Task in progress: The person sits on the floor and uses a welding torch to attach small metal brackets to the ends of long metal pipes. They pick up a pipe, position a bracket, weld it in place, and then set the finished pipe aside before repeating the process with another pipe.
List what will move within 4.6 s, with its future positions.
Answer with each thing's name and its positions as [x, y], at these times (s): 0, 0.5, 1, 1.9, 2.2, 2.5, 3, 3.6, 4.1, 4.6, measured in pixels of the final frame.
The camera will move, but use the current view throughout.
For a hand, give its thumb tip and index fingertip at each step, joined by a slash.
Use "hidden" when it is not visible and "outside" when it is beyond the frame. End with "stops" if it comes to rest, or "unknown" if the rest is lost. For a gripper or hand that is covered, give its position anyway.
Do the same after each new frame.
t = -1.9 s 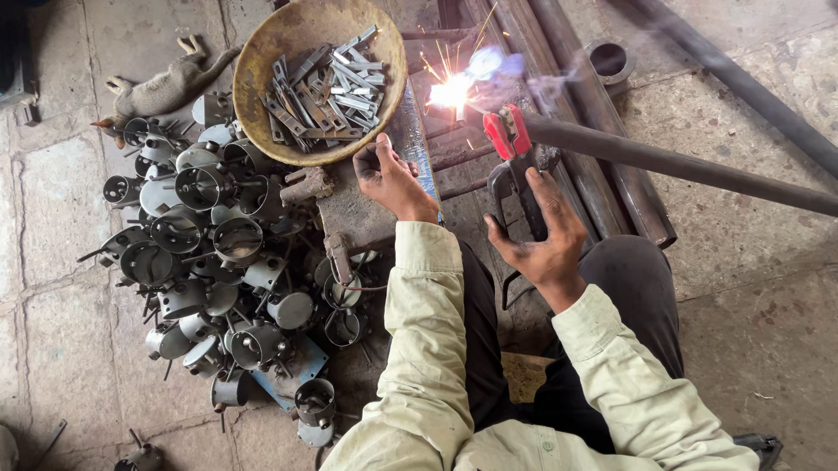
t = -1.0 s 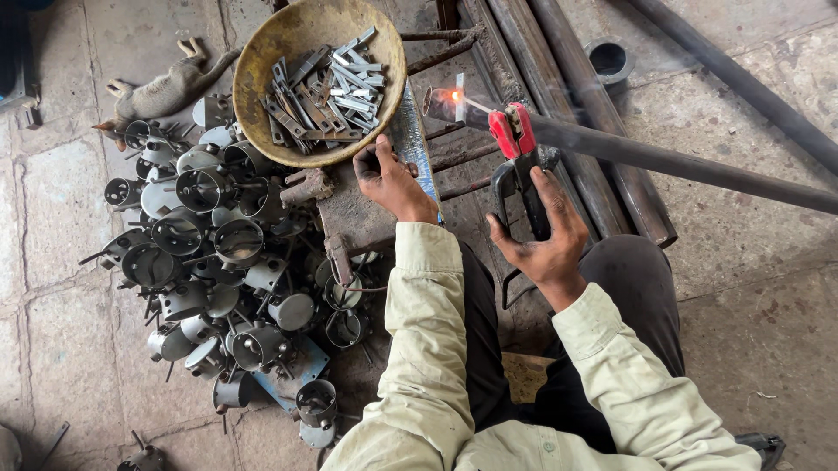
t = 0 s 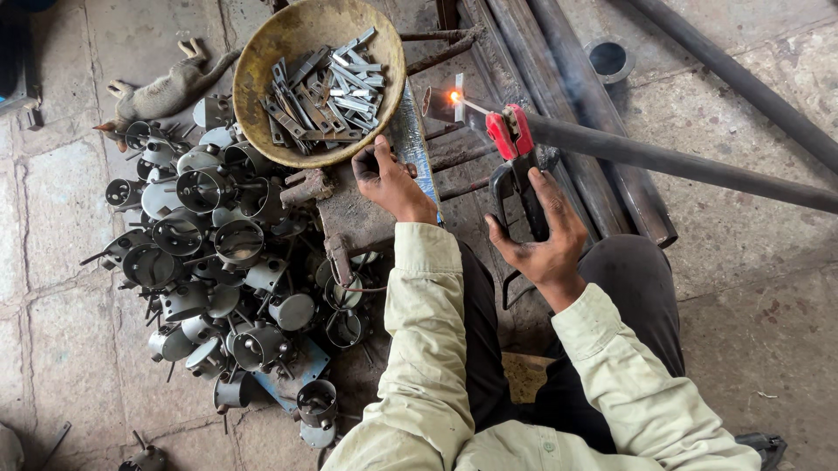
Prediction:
red and black electrode holder: [520, 167] [519, 167] [516, 168] [517, 166] [518, 167] [518, 167] [579, 180] [545, 188] stops
right hand: [492, 217]/[537, 170] [491, 217]/[535, 170] [489, 217]/[531, 171] [489, 216]/[535, 167] [489, 216]/[533, 168] [491, 214]/[535, 168] [528, 203]/[578, 172] [504, 215]/[551, 185] stops

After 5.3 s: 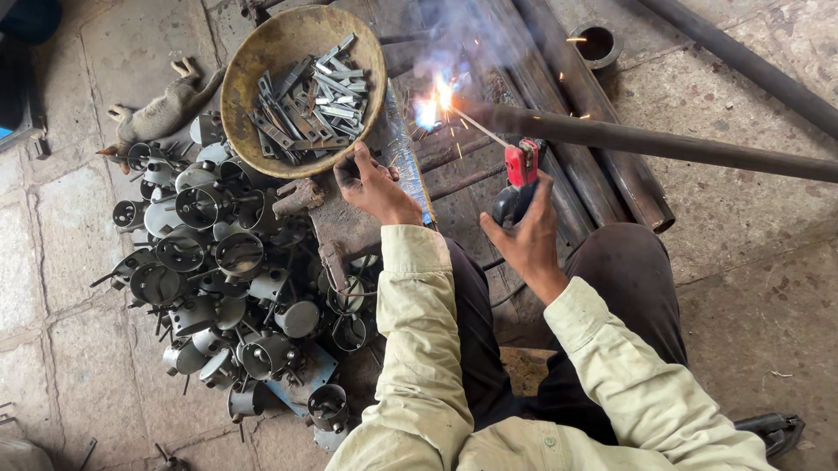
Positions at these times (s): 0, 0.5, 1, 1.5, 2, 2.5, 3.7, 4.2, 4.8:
red and black electrode holder: [517, 183] [537, 180] [761, 240] [762, 383] hidden hidden hidden hidden hidden
long dark pipe with end brackets: [655, 144] [655, 144] [655, 144] [655, 144] [645, 116] [620, 108] [822, 48] stops
long plain steel pipe: [583, 89] [583, 89] [583, 89] [583, 89] [583, 89] [583, 89] [573, 31] [545, 36] [478, 85]
left hand: [358, 143]/[360, 152] [355, 148]/[350, 149] [486, 153]/[471, 148] [542, 141]/[522, 138] [594, 196]/[581, 173] [576, 198]/[580, 175] [560, 183]/[548, 160] [553, 162]/[540, 145] [469, 100]/[460, 95]
right hand: [484, 214]/[527, 172] [494, 203]/[540, 167] [812, 228]/[776, 188] [744, 335]/[744, 345] [628, 119]/[635, 70] [612, 132]/[619, 87] [619, 172]/[656, 144] [609, 161]/[628, 143] [523, 251]/[548, 219]

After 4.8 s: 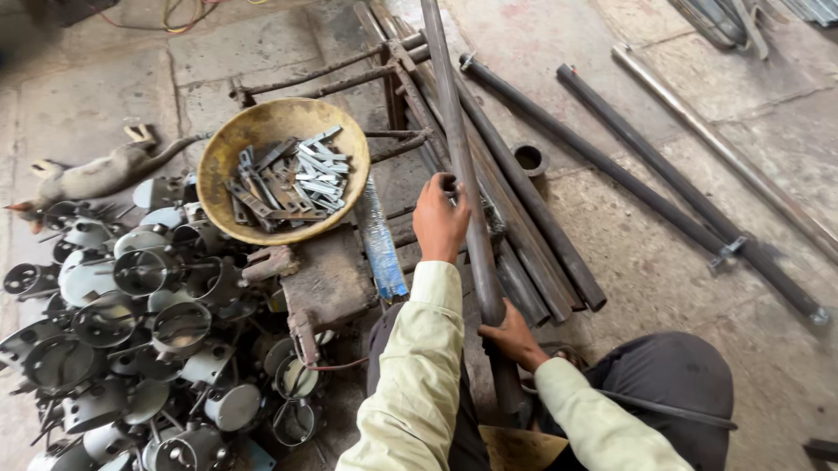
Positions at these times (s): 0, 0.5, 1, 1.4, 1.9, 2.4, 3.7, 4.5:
long plain steel pipe: [463, 177] [447, 187] [455, 174] [456, 172] [458, 194] stops
flat metal bracket strip: hidden hidden hidden hidden hidden [270, 198] [522, 313] [509, 344]
left hand: [460, 185]/[451, 181] [466, 206]/[455, 197] [435, 183]/[425, 179] [387, 198]/[370, 184] [290, 229]/[286, 209] [267, 223]/[272, 216] [488, 310]/[490, 311] [482, 349]/[474, 349]
right hand: [481, 330]/[499, 303] [463, 285]/[489, 282] [467, 297]/[481, 292] [468, 279]/[483, 278] [536, 283]/[533, 275] [520, 327]/[520, 299] [549, 314]/[539, 305] [539, 346]/[532, 333]

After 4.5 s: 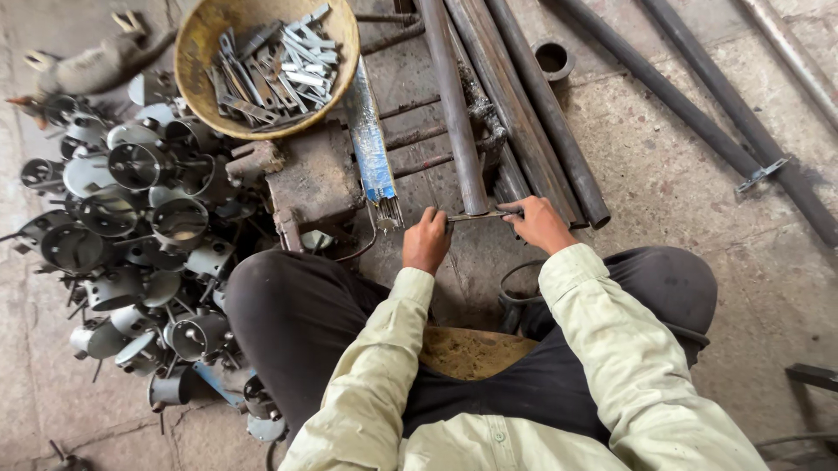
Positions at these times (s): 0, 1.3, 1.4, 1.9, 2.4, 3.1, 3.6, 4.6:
long plain steel pipe: [446, 72] [447, 90] [447, 88] [437, 84] stops
flat metal bracket strip: [477, 216] [474, 230] [474, 230] [480, 228] [480, 227] [480, 228] [481, 229] [487, 231]
left hand: [451, 222]/[443, 221] [449, 240]/[446, 239] [450, 240]/[446, 238] [453, 239]/[446, 236] [454, 238]/[444, 234] [454, 238]/[445, 235] [455, 240]/[446, 236] [460, 241]/[449, 239]
right hand: [505, 217]/[500, 206] [476, 209]/[481, 215] [476, 210]/[482, 215] [510, 242]/[508, 219] [512, 228]/[512, 218] [513, 230]/[513, 220] [764, 327]/[759, 358] [784, 312]/[790, 304]

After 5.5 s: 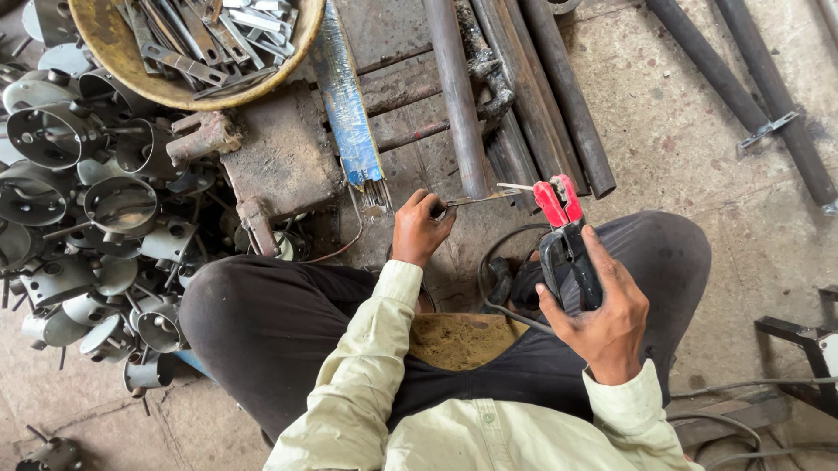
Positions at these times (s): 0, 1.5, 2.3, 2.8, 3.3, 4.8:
red and black electrode holder: [567, 242] [559, 243] [564, 239] [561, 240] [561, 236] [533, 225]
right hand: [544, 284]/[591, 225] [540, 287]/[579, 223] [544, 288]/[586, 224] [541, 284]/[580, 222] [541, 283]/[582, 219] [524, 277]/[557, 222]

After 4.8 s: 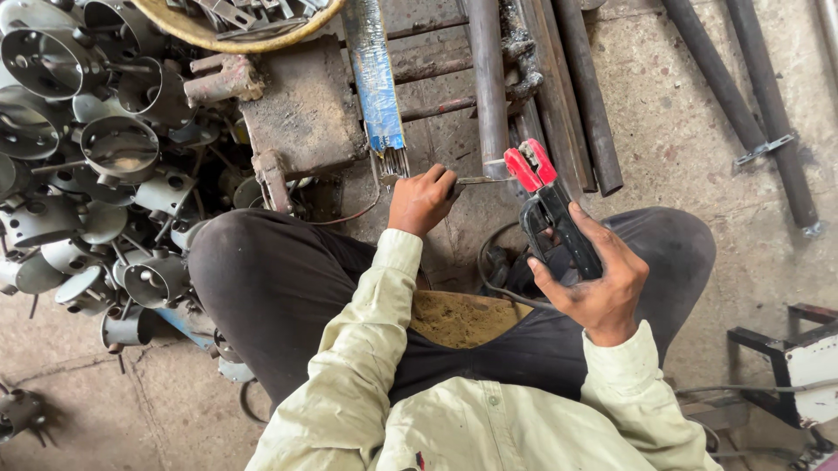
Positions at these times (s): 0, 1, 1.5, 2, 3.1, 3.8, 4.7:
red and black electrode holder: [551, 207] [539, 205] [535, 195] [540, 183] [538, 209] [535, 209] [543, 214]
right hand: [536, 257]/[577, 206] [530, 253]/[561, 201] [534, 249]/[558, 190] [540, 237]/[562, 175] [535, 255]/[559, 201] [540, 256]/[559, 197] [542, 261]/[571, 207]

